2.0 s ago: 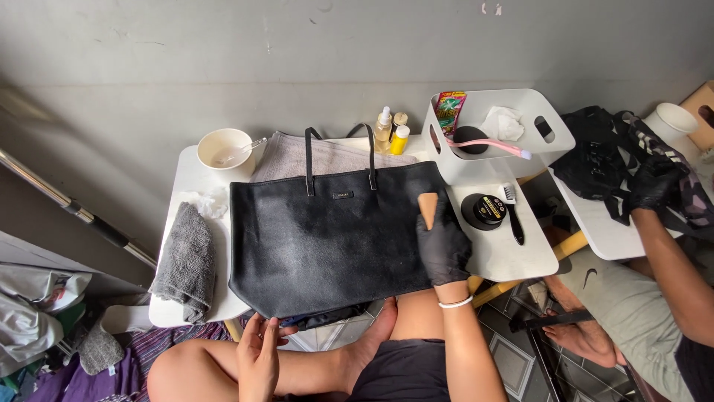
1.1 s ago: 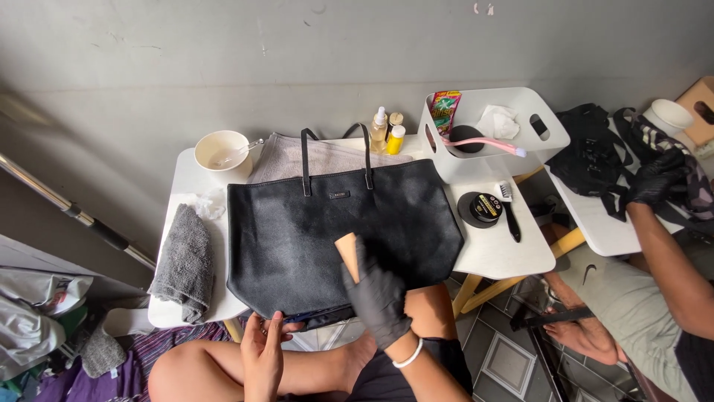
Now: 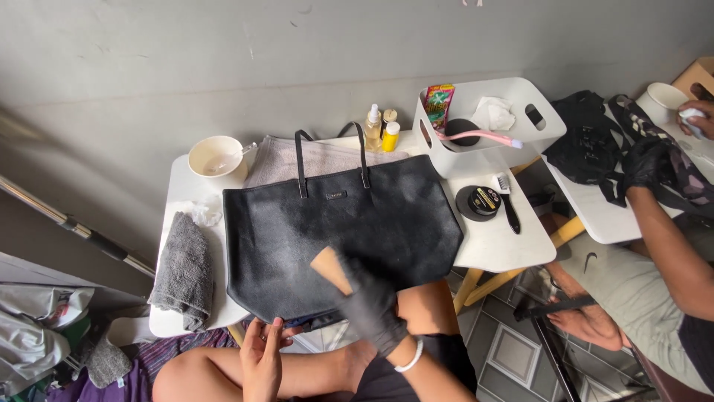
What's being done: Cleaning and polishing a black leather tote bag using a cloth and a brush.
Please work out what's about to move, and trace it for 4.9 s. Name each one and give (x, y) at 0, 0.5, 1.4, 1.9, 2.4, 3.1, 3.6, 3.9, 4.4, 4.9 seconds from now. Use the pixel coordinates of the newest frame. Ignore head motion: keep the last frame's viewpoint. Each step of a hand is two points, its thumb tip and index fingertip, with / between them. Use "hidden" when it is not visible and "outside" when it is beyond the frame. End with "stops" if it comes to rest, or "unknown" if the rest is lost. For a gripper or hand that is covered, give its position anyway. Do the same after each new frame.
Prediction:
small wooden brush: (332, 270) (361, 237) (445, 234) (273, 290) (436, 215) (325, 265) (387, 223) (290, 278) (246, 199) (268, 272)
left hand: (277, 324)/(280, 315) (279, 324)/(283, 322) (279, 324)/(282, 320) (277, 324)/(279, 315) (277, 323)/(281, 314) (278, 325)/(281, 321) (278, 320)/(282, 340) (247, 253)/(238, 236) (238, 261)/(231, 234) (239, 255)/(196, 232)
right hand: (338, 290)/(339, 251) (354, 246)/(372, 222) (439, 242)/(462, 221) (273, 304)/(276, 265) (431, 226)/(452, 206) (332, 282)/(336, 246) (380, 231)/(399, 207) (286, 292)/(290, 262) (245, 209)/(252, 186) (273, 292)/(270, 257)

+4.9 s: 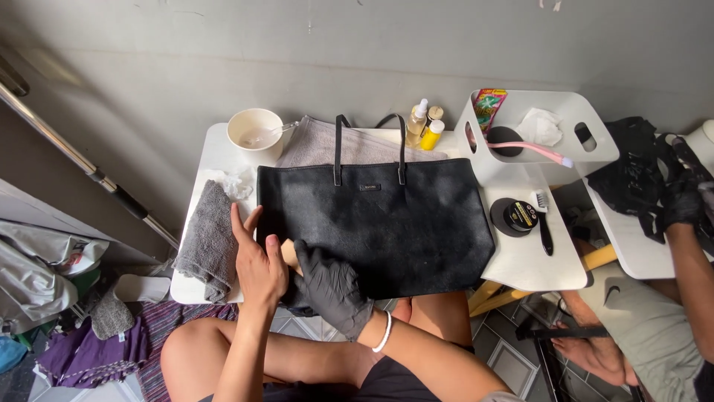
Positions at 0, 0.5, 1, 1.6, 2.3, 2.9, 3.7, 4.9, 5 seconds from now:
small wooden brush: (293, 256) (262, 187) (278, 245) (276, 246) (263, 213) (268, 198) (284, 208) (337, 212) (360, 231)
left hand: (272, 236)/(230, 206) (281, 239)/(239, 205) (277, 249)/(246, 205) (262, 241)/(244, 203) (263, 239)/(249, 208) (264, 228)/(254, 208) (276, 236)/(264, 212) (280, 237)/(269, 216) (280, 237)/(270, 216)
right hand: (297, 277)/(298, 240) (267, 224)/(283, 195) (285, 260)/(282, 231) (279, 261)/(287, 249) (275, 242)/(281, 211) (271, 227)/(287, 213) (283, 220)/(301, 215) (337, 229)/(351, 233) (351, 247)/(371, 243)

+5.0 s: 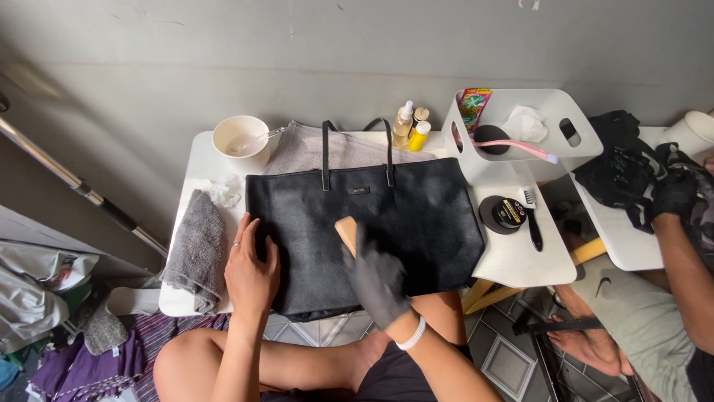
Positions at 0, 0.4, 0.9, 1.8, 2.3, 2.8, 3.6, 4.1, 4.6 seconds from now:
small wooden brush: (349, 234) (347, 211) (369, 240) (348, 213) (352, 185) (395, 238) (411, 243) (402, 178) (415, 219)
left hand: (269, 243)/(259, 222) (275, 243)/(262, 225) (275, 245)/(262, 226) (278, 243)/(260, 227) (281, 241)/(262, 229) stops
right hand: (342, 250)/(361, 246) (340, 225)/(357, 231) (364, 257)/(382, 236) (348, 234)/(334, 213) (344, 193)/(350, 179) (385, 251)/(387, 226) (400, 254)/(403, 229) (391, 188)/(395, 168) (410, 228)/(421, 202)

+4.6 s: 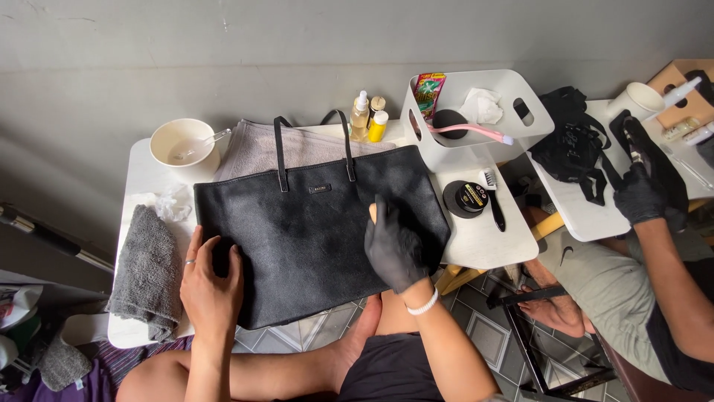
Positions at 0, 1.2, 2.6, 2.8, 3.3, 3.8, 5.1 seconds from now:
small wooden brush: (375, 214) (378, 155) (404, 229) (401, 186) (378, 230) (321, 175) (288, 234)
right hand: (371, 224)/(380, 196) (374, 165)/(381, 155) (401, 240)/(408, 214) (397, 196)/(397, 183) (375, 239)/(381, 212) (318, 184)/(320, 166) (288, 241)/(291, 229)

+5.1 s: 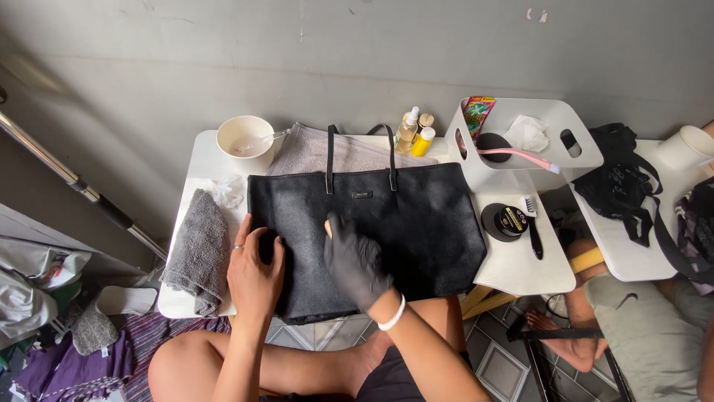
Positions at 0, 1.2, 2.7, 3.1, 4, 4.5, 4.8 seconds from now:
small wooden brush: (329, 229) (262, 199) (302, 267) (265, 178) (281, 172) (308, 257) (296, 174)
left hand: (279, 242)/(266, 233) (253, 240)/(240, 215) (246, 242)/(252, 214) (269, 241)/(257, 219) (268, 242)/(267, 231) stops
right hand: (328, 236)/(332, 225) (264, 201)/(265, 190) (299, 285)/(292, 260) (269, 192)/(266, 175) (280, 183)/(279, 169) (309, 276)/(293, 258) (294, 181)/(291, 171)

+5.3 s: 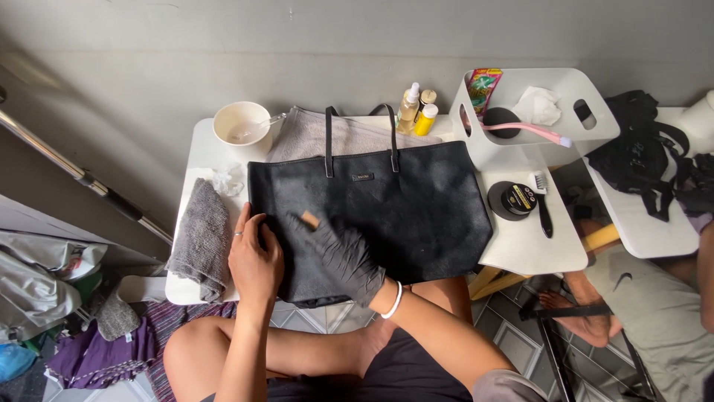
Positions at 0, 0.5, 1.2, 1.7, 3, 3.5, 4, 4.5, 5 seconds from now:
small wooden brush: (311, 221) (345, 208) (342, 204) (339, 202) (385, 184) (390, 219) (384, 236) (471, 225) (392, 217)
right hand: (299, 236)/(292, 221) (327, 230)/(328, 212) (324, 226)/(333, 200) (340, 231)/(323, 217) (380, 205)/(370, 195) (395, 251)/(372, 230) (387, 273)/(366, 248) (460, 251)/(449, 229) (394, 245)/(375, 231)

